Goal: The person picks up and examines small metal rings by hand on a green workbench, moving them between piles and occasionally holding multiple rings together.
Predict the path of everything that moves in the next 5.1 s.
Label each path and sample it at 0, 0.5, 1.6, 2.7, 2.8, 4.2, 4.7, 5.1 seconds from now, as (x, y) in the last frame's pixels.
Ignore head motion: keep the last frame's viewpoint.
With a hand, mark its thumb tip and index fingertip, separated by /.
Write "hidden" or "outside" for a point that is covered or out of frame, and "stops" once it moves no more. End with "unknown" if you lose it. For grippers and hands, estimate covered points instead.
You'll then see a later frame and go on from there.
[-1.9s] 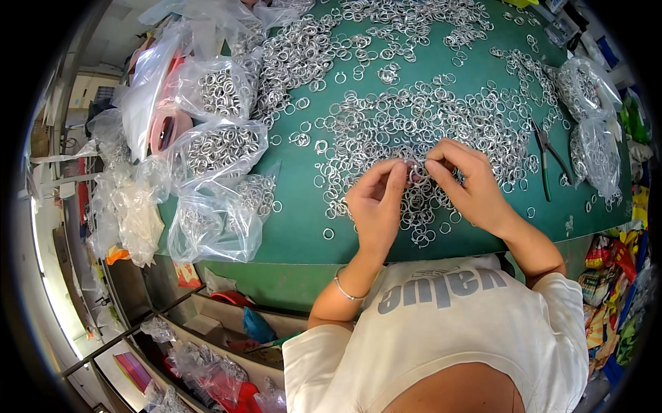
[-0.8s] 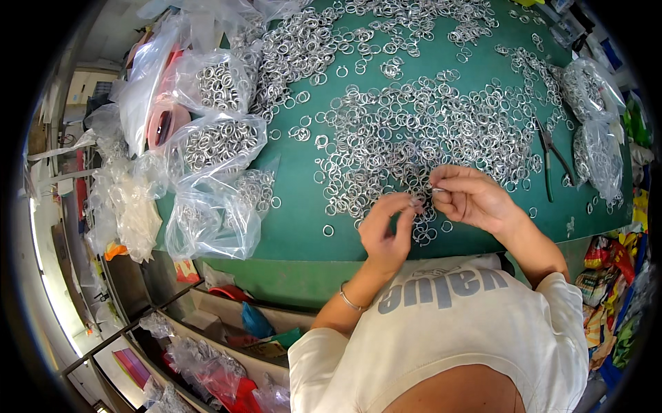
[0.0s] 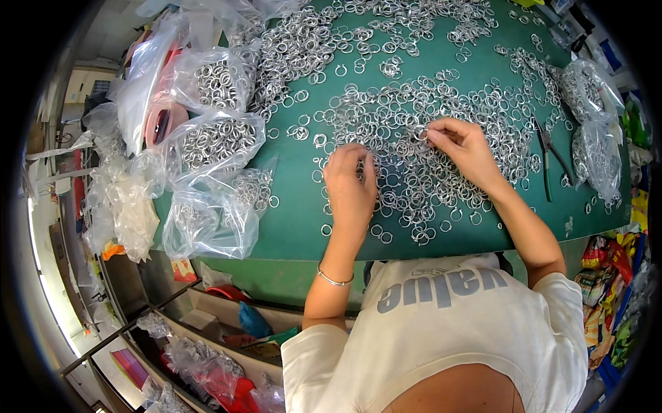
linked silver metal rings: (421, 133) (417, 153) (420, 180) (410, 173) (410, 173) (418, 164) (419, 172) (422, 183)
left hand: (370, 159)/(366, 153) (418, 164)/(412, 149) (402, 166)/(412, 170) (398, 165)/(402, 164) (396, 166)/(400, 164) (424, 178)/(411, 154) (407, 168)/(415, 167) (411, 173)/(419, 173)
right hand: (428, 135)/(426, 135) (429, 152)/(426, 147) (444, 178)/(437, 173) (422, 171)/(422, 174) (420, 173)/(422, 177) (423, 160)/(423, 168) (430, 171)/(431, 169) (433, 184)/(437, 185)

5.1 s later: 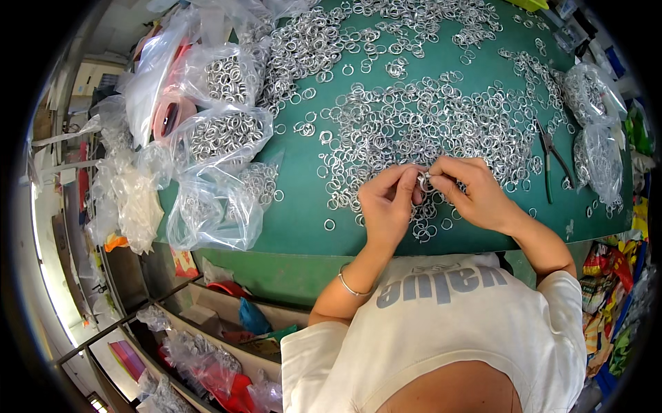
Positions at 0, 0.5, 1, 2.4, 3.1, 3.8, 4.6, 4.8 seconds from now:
tangled bunch of silver rings: hidden hidden hidden (423, 154) (419, 169) (422, 163) (420, 164) (413, 164)
left hand: (414, 170)/(421, 171) (389, 173)/(392, 167) (344, 171)/(342, 163) (426, 166)/(419, 142) (411, 163)/(412, 156) (411, 169)/(415, 154) (408, 169)/(410, 160) (405, 168)/(407, 160)
right hand: (435, 182)/(438, 183) (437, 175)/(446, 170) (433, 153)/(435, 147) (436, 153)/(426, 139) (431, 157)/(421, 154) (431, 164)/(426, 154) (430, 159)/(417, 153) (424, 172)/(413, 155)

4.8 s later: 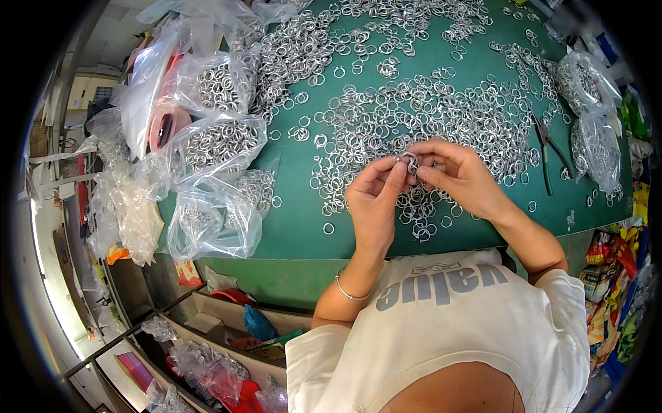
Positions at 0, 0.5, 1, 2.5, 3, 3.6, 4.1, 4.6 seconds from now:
tangled bunch of silver rings: (409, 163) (412, 161) (421, 169) (411, 165) (415, 164) (415, 166) (413, 165) (417, 173)
left hand: (401, 168)/(402, 159) (415, 172)/(402, 158) (413, 181)/(411, 173) (400, 174)/(396, 162) (404, 181)/(400, 169) (419, 180)/(411, 159) (407, 180)/(404, 171) (416, 183)/(413, 166)
right hand: (420, 171)/(408, 154) (425, 159)/(422, 159) (427, 156)/(429, 161) (422, 165)/(410, 156) (426, 161)/(420, 152) (425, 162)/(424, 153) (424, 157)/(422, 146) (423, 160)/(418, 153)

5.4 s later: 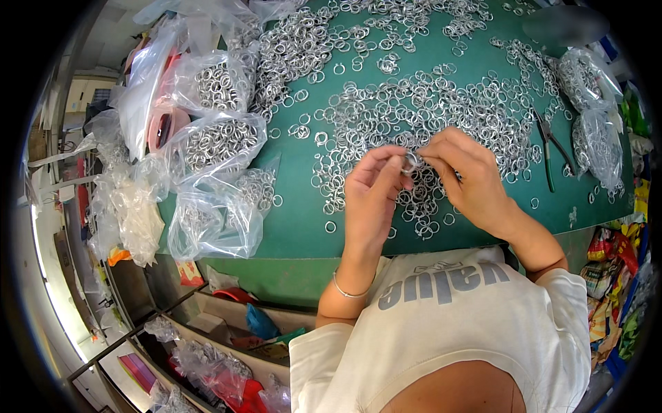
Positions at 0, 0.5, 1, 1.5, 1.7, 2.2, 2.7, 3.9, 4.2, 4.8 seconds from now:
tangled bunch of silver rings: (411, 161) (417, 162) (400, 163) (409, 168) (415, 166) (418, 171) (419, 173) (418, 185) (414, 176) (414, 183)
left hand: (394, 159)/(401, 148) (400, 169)/(409, 154) (393, 162)/(395, 155) (407, 174)/(404, 151) (408, 177)/(404, 153) (417, 182)/(409, 169) (404, 185)/(404, 175) (402, 173)/(411, 166) (398, 174)/(408, 157) (400, 189)/(405, 169)
right hand: (430, 160)/(426, 154) (431, 155)/(425, 154) (429, 162)/(426, 160) (420, 166)/(413, 150) (424, 165)/(415, 154) (426, 174)/(419, 163) (429, 173)/(430, 167) (425, 181)/(427, 195) (426, 183)/(421, 167) (421, 185)/(420, 176)

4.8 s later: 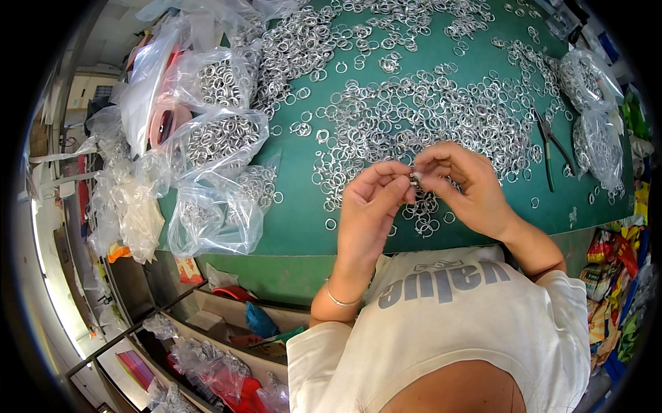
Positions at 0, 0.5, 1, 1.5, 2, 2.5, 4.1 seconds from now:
tangled bunch of silver rings: (415, 180) (421, 179) (421, 183) (421, 184) (444, 170) (437, 161) hidden
left hand: (401, 184)/(406, 165) (411, 180)/(408, 178) (408, 183)/(410, 181) (414, 184)/(420, 180) (390, 165)/(396, 159) (434, 180)/(427, 163) (396, 174)/(385, 135)
right hand: (422, 181)/(420, 172) (433, 177)/(421, 169) (432, 177)/(426, 171) (431, 181)/(425, 178) (447, 168)/(438, 166) (443, 154)/(431, 155) (473, 157)/(480, 117)

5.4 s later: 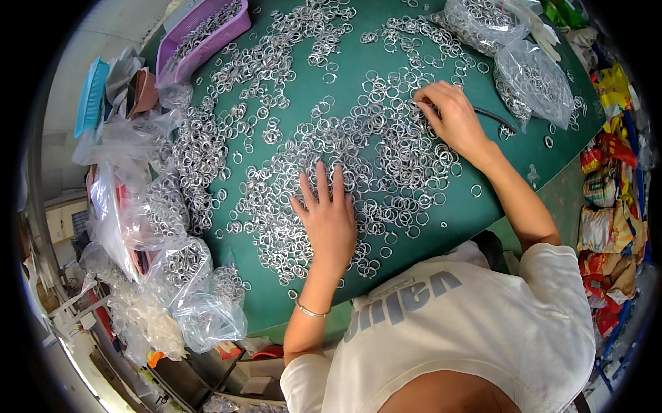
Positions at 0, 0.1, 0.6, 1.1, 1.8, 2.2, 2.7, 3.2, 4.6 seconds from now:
small bunch of silver rings: hidden hidden hidden (423, 146) (390, 161) hidden hidden hidden hidden
linked silver metal rings: hidden hidden hidden hidden hidden hidden (371, 171) (365, 193) (378, 231)
left hand: (355, 199)/(347, 169) (372, 214)/(362, 182) (372, 212)/(359, 181) (335, 216)/(330, 199) (371, 199)/(362, 179) (342, 194)/(339, 179) (348, 204)/(342, 182) (356, 195)/(356, 185) (365, 227)/(371, 219)
right hand: (417, 109)/(417, 102) (416, 110)/(414, 102) (428, 161)/(428, 151) (420, 156)/(422, 144) (395, 157)/(380, 150) (380, 174)/(371, 161) (379, 174)/(363, 158) (377, 193)/(363, 179) (386, 215)/(372, 212)

